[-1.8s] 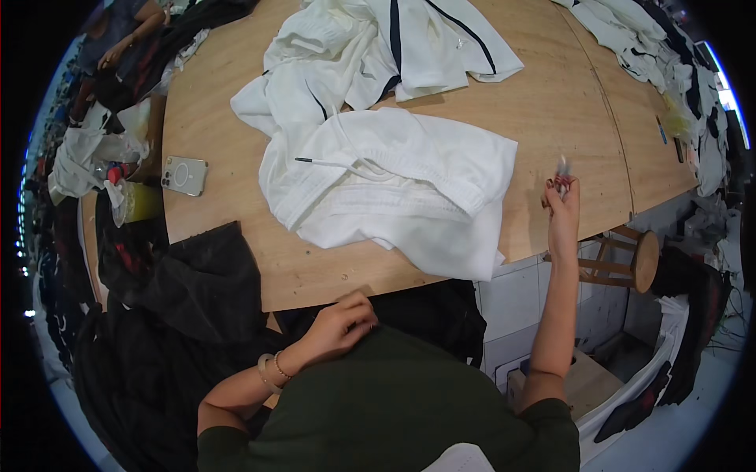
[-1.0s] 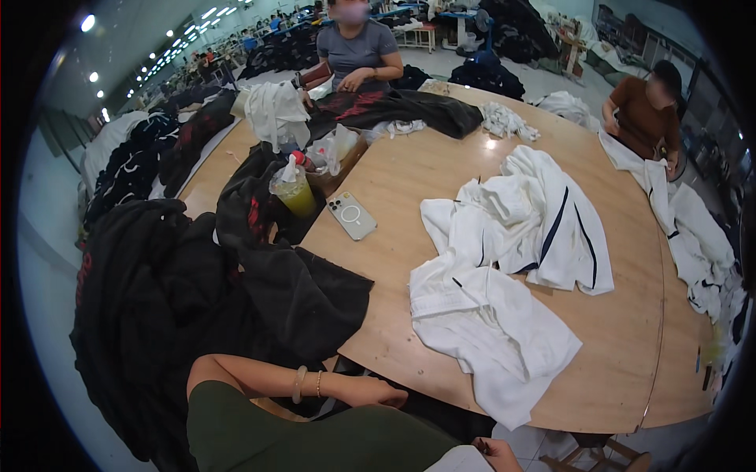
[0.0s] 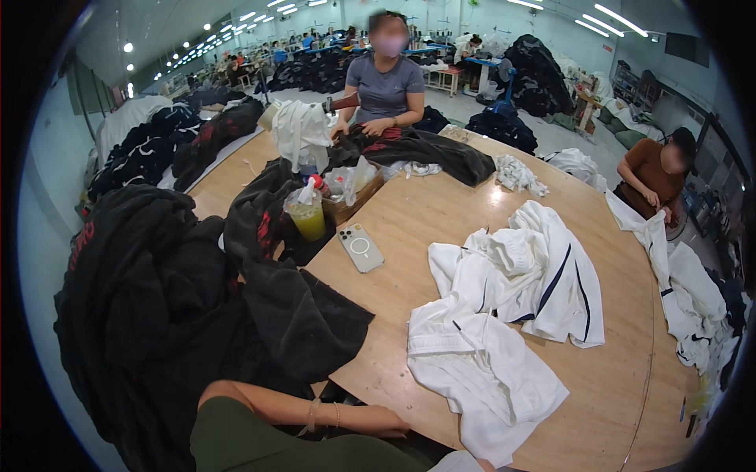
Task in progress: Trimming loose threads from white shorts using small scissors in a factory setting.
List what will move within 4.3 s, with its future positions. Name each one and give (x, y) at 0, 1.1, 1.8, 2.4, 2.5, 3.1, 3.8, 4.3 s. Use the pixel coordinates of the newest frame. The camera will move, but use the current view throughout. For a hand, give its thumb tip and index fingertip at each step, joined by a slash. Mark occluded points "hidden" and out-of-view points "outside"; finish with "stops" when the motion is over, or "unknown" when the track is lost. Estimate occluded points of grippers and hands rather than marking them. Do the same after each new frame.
white shorts with navy stripe: (484, 373) (484, 373) (492, 373) (487, 377) (487, 376) (487, 376) (499, 380) (499, 372)
small red thread snips: hidden (475, 413) (446, 382) (504, 402) (517, 406) (561, 416) (560, 415) (584, 401)
left hand: (405, 437)/(399, 430) (467, 416)/(461, 429) (448, 373)/(455, 383) (450, 363)/(462, 361) (457, 365)/(468, 365) (463, 374)/(469, 368) (479, 341)/(487, 342) (505, 338)/(508, 343)
right hand: (455, 469)/(451, 464) (558, 399)/(558, 396) (468, 364)/(474, 355) (481, 457)/(476, 443) (532, 446)/(532, 435) (562, 424)/(573, 410) (559, 423)/(572, 410) (582, 402)/(580, 398)

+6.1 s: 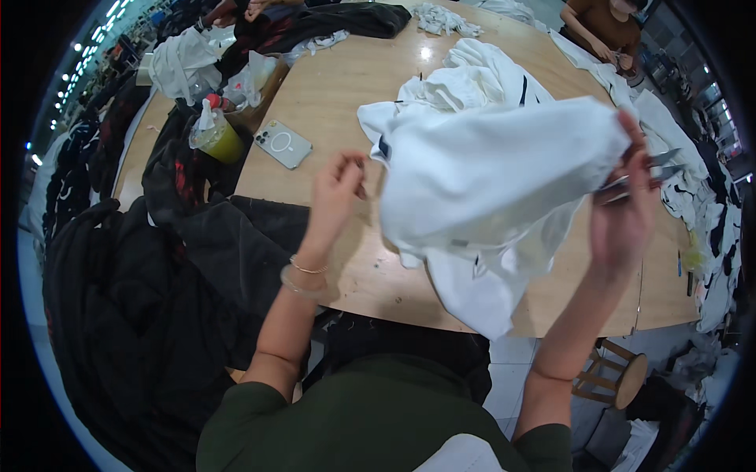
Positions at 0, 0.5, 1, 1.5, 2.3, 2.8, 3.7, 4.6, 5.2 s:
white shorts with navy stripe: (490, 195) (589, 207) (493, 206) (461, 240) (461, 233) (461, 232) (460, 231) (463, 230) (482, 239)
small red thread snips: (638, 175) (665, 210) (682, 236) (563, 273) (567, 275) (560, 271) (551, 271) (533, 269) (544, 268)
left hand: (357, 165)/(364, 156) (433, 176)/(438, 185) (278, 124)/(282, 122) (466, 237)/(477, 224) (530, 234)/(532, 228) (533, 239)/(534, 236) (532, 233)/(541, 227) (532, 230)/(535, 229) (508, 179)/(512, 180)

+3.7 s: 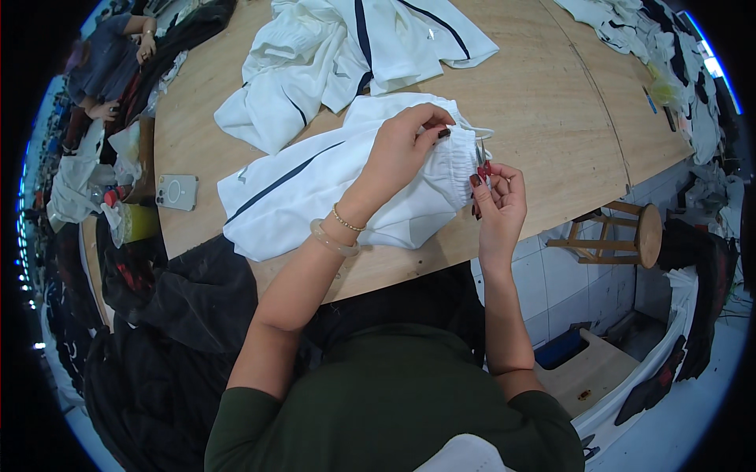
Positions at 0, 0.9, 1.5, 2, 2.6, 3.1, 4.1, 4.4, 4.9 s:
small red thread snips: (484, 168) (461, 175) (470, 169) (435, 134) (424, 167) (400, 182) (399, 183) (389, 176) (405, 182)
left hand: (439, 135)/(446, 123) (436, 132)/(440, 129) (359, 97)/(367, 94) (368, 180)/(366, 166) (352, 174)/(354, 170) (359, 176)/(359, 166) (351, 173)/(353, 168) (348, 170)/(351, 164) (360, 179)/(357, 172)
right hand: (476, 179)/(488, 169) (455, 182)/(465, 181) (461, 174)/(474, 169) (434, 145)/(438, 134) (426, 172)/(431, 153) (404, 190)/(404, 177) (397, 192)/(406, 181) (388, 186)/(396, 177) (404, 192)/(413, 179)

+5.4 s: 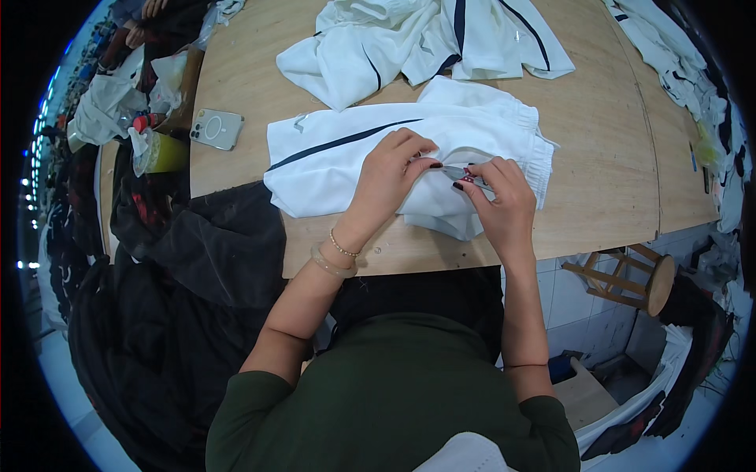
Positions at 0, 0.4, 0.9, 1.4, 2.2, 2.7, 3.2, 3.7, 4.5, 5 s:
small red thread snips: (467, 176) (457, 167) (455, 165) (472, 153) (477, 154) (470, 162) (451, 168) (449, 163) (593, 178) (583, 168)
left hand: (424, 153)/(425, 148) (425, 150)/(425, 145) (426, 151)/(425, 145) (411, 170)/(415, 160) (400, 163)/(400, 156) (407, 168)/(408, 161) (414, 165)/(415, 159) (414, 163)/(416, 155) (252, 167)/(259, 166) (259, 170)/(263, 167)
right hand: (464, 183)/(474, 175) (457, 176)/(466, 169) (453, 170)/(462, 167) (466, 159)/(472, 151) (470, 159)/(476, 153) (464, 170)/(473, 160) (448, 173)/(459, 168) (447, 168)/(457, 164) (590, 170)/(593, 163) (568, 150)/(560, 160)

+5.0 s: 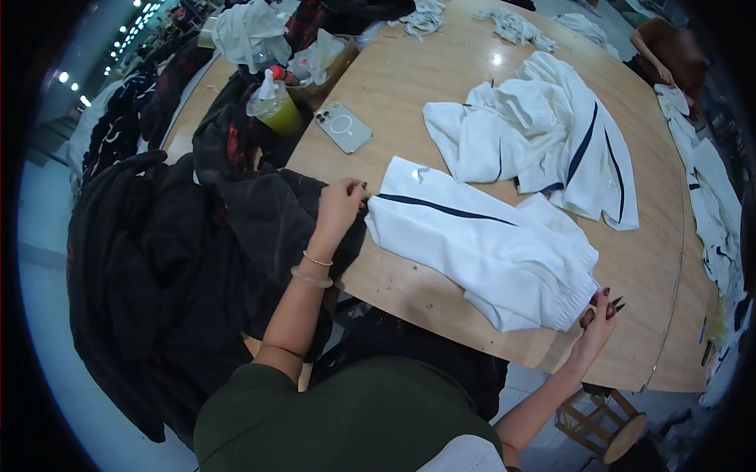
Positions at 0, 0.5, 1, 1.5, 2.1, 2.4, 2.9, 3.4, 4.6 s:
white shorts with navy stripe: (487, 248) (494, 249) (520, 268) (561, 279) (551, 276) (540, 275) (549, 271) (556, 270) (564, 269)
small red thread snips: (610, 309) (612, 301) (610, 313) (664, 299) (650, 322) (607, 312) (529, 291) (561, 295) (542, 304)
left hand: (361, 187)/(362, 186) (372, 178)/(369, 179) (437, 209)/(446, 209) (484, 275)/(484, 268) (491, 202)/(498, 191) (447, 248)/(464, 248) (491, 241)/(498, 246) (516, 253)/(525, 257) (522, 258)/(531, 268)
right hand: (604, 291)/(594, 297) (594, 286)/(594, 285) (598, 297)/(609, 286) (647, 263)/(642, 276) (633, 300)/(636, 305) (585, 330)/(583, 317) (525, 284)/(531, 275) (549, 294)/(567, 291) (541, 290)/(554, 274)

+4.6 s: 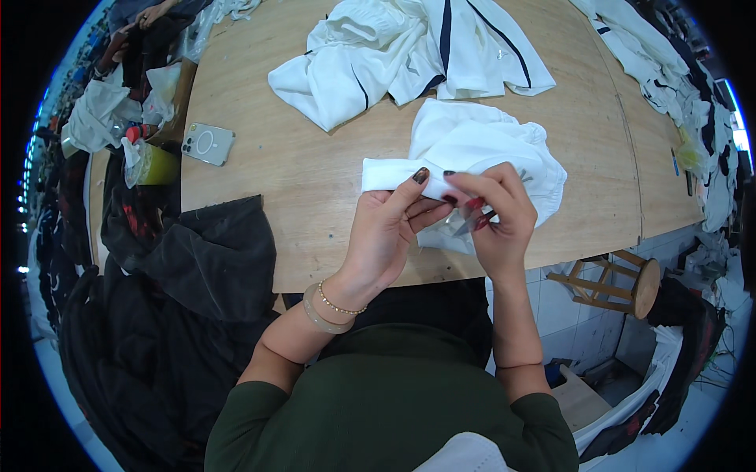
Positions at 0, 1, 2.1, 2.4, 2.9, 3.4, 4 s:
white shorts with navy stripe: (478, 163) (476, 164) (468, 181) (472, 178) (465, 173) (459, 168) (439, 169)
small red thread snips: (469, 212) (486, 189) (491, 186) (493, 186) (514, 179) (503, 159) (530, 206)
left hand: (416, 174)/(437, 179) (419, 171)/(441, 177) (421, 167)/(443, 178) (414, 162)/(448, 164) unknown
right hand: (462, 197)/(464, 175) (469, 197)/(496, 182) (508, 148)/(500, 148) (484, 182)/(481, 153) (500, 186)/(515, 168) (501, 167)/(512, 151) (529, 207)/(522, 192)

